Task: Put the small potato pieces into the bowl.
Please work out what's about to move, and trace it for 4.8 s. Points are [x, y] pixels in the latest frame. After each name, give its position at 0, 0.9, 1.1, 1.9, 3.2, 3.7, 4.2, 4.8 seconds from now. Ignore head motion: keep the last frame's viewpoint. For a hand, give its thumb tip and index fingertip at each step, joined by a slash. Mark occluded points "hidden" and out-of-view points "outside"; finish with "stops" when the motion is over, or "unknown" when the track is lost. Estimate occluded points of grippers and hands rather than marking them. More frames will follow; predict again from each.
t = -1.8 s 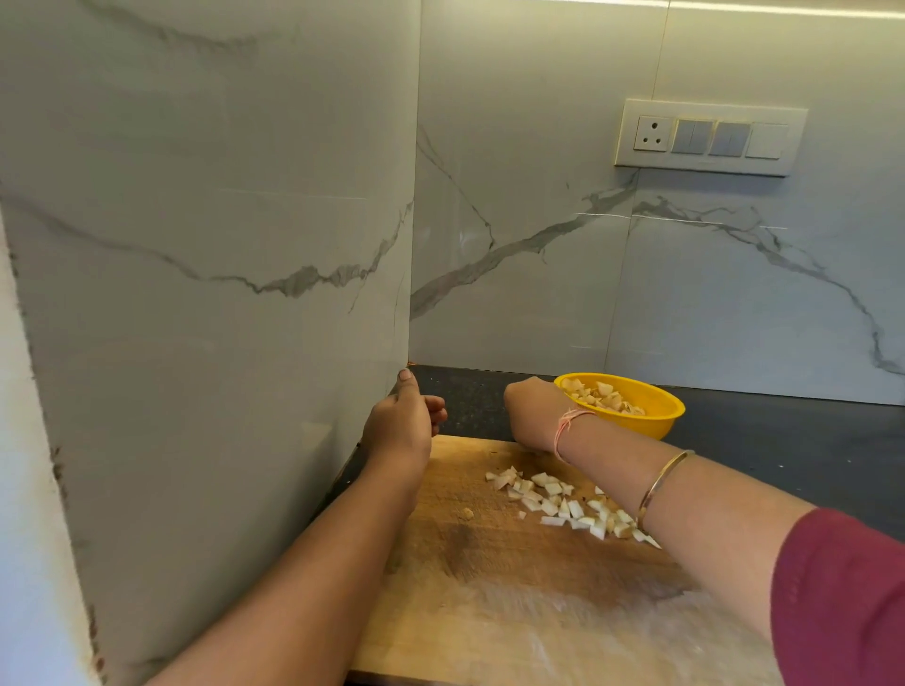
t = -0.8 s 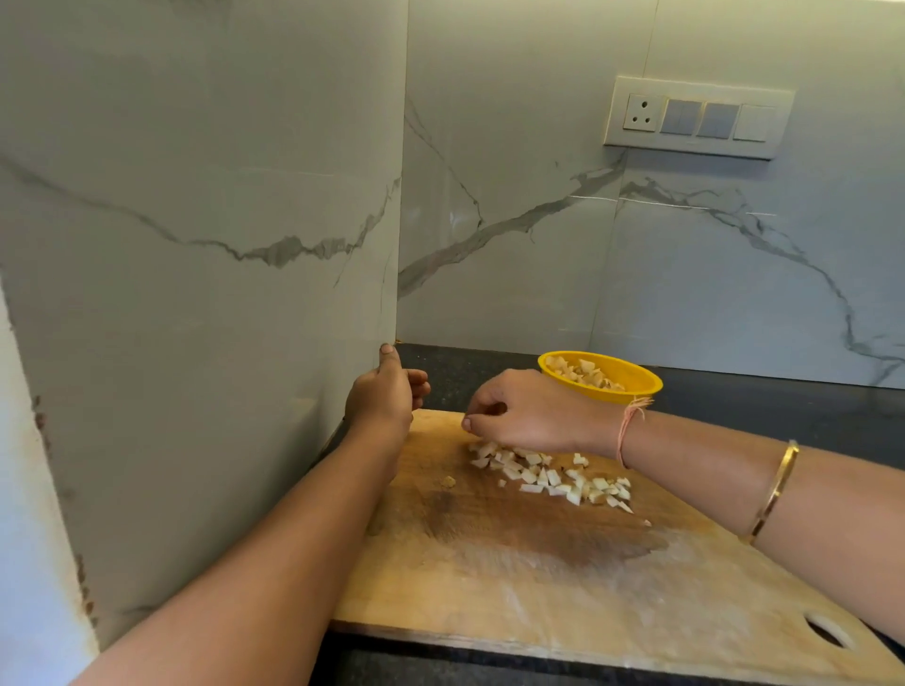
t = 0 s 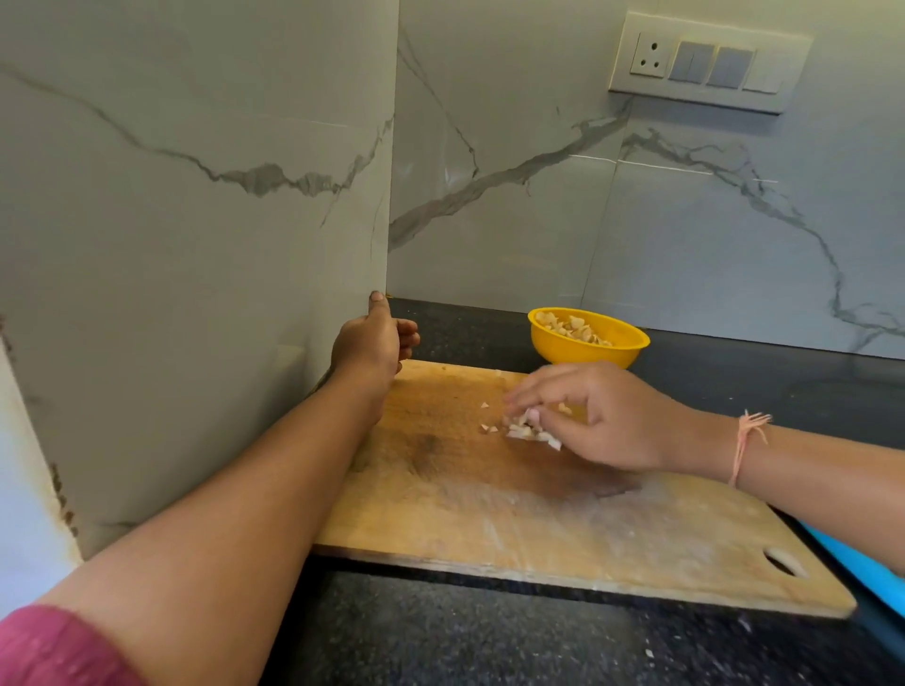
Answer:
handful of diced potato: [532, 427] [534, 424] [533, 427] [530, 407] [579, 312] hidden hidden hidden
handful of diced potato: [565, 432] [565, 432] [565, 432] [565, 432] [565, 432] [539, 436] [551, 438] [584, 446]
right hand: [527, 405]/[501, 409] [543, 412]/[515, 376] [523, 455]/[509, 380] [498, 395]/[527, 412] [563, 281]/[558, 290] [530, 413]/[489, 401] [531, 446]/[518, 389] [586, 438]/[534, 424]

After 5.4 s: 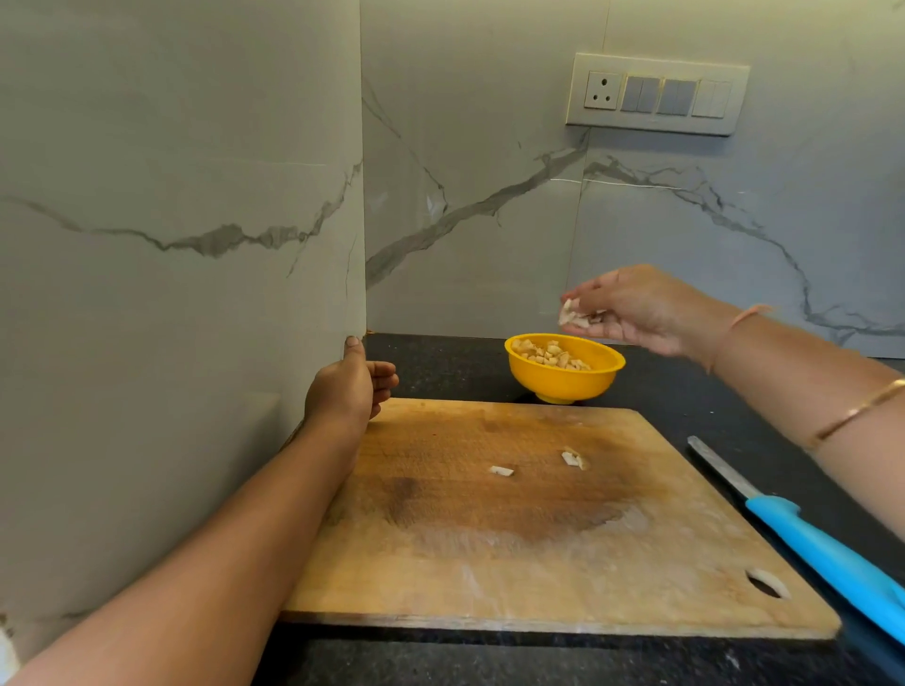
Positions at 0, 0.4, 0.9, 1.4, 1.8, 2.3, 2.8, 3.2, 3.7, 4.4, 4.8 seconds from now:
small potato chunk: [573, 458] [573, 458] [573, 458] [573, 457] [573, 456] [564, 441] [555, 426] [548, 414] [564, 339] hidden hidden
small brownish potato piece: hidden hidden hidden hidden hidden hidden hidden [560, 453] [560, 453] [561, 452] [549, 429]
right hand: [573, 310]/[562, 308] [573, 323]/[551, 309] [586, 327]/[561, 301] [491, 455]/[464, 454] [567, 442]/[545, 439] [499, 461]/[488, 431] [560, 489]/[527, 490] [548, 411]/[538, 408] [583, 340]/[550, 330] [547, 458]/[512, 435] [543, 426]/[512, 407]

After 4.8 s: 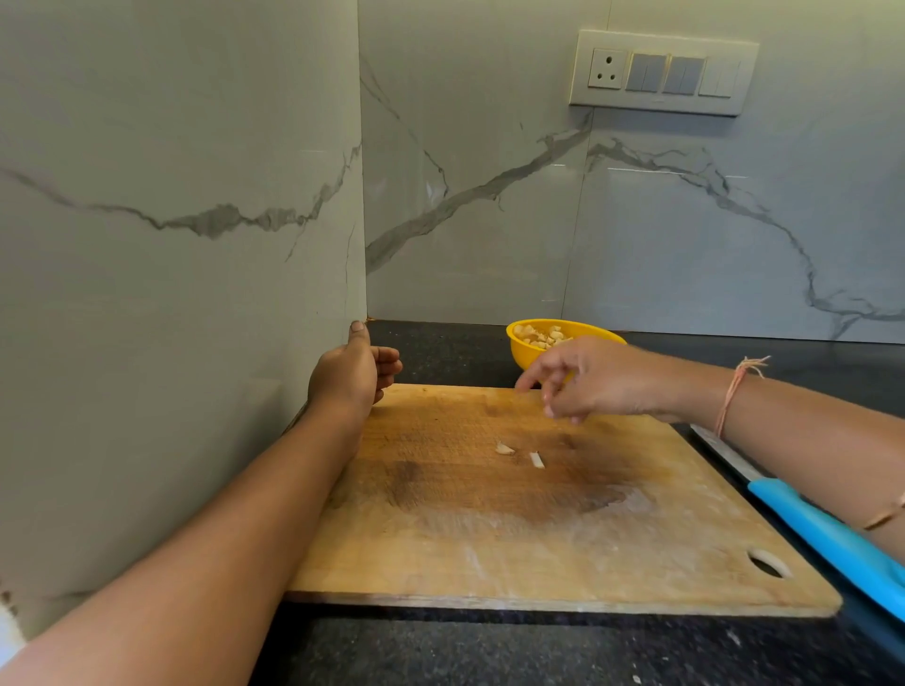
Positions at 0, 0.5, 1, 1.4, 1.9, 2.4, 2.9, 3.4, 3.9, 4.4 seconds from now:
small brownish potato piece: [552, 413] [562, 325] hidden hidden hidden hidden hidden hidden hidden hidden
small triangular potato piece: [505, 448] [505, 448] [496, 447] [495, 455] [539, 313] hidden hidden hidden hidden hidden
small rectangular potato piece: [536, 460] [536, 460] [536, 460] [536, 460] [536, 460] [536, 460] [531, 474] [538, 479] [529, 479] hidden
right hand: [546, 410]/[514, 391] [574, 319]/[550, 314] [481, 450]/[459, 435] [481, 460]/[450, 440] [540, 307]/[524, 300] [534, 353]/[516, 353] [521, 475]/[486, 460] [523, 437]/[484, 423] [527, 478]/[490, 457] [536, 457]/[512, 468]

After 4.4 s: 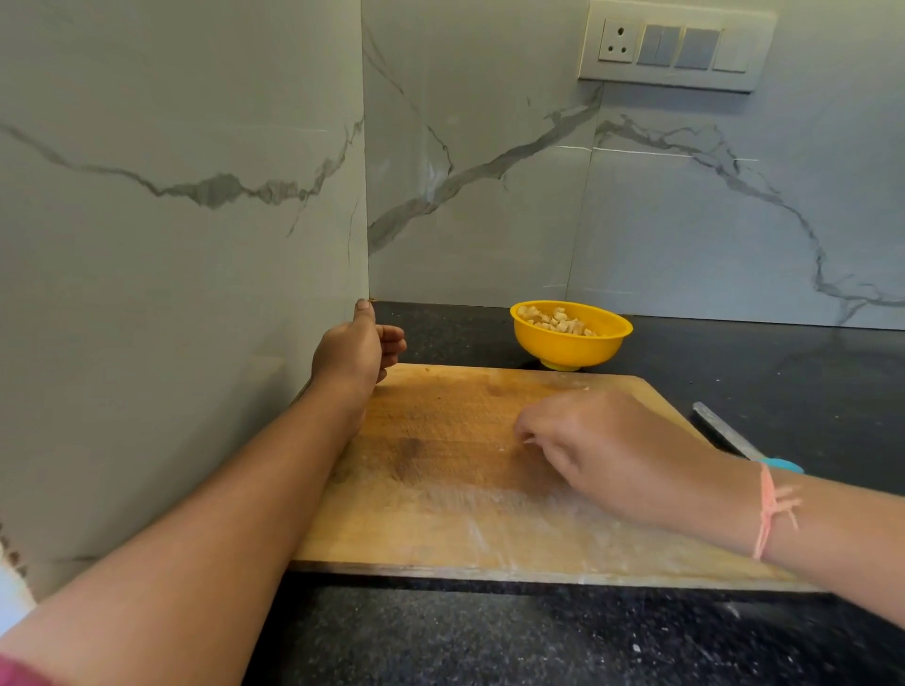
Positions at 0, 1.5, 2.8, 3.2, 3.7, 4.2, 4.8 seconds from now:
yellow plastic bowl: [570, 335] [565, 334] [497, 394] [491, 394] [459, 394] stops
left hand: [358, 295]/[401, 330] [378, 305]/[405, 333] [444, 327]/[452, 350] [388, 317]/[418, 356] [378, 402]/[380, 411] [389, 407]/[375, 387] [352, 427]/[359, 404]
right hand: [539, 435]/[514, 446] [607, 334]/[611, 343] [543, 383]/[543, 401] [608, 387]/[586, 384] [588, 472]/[587, 420] [582, 482]/[569, 417] [586, 516]/[597, 514]

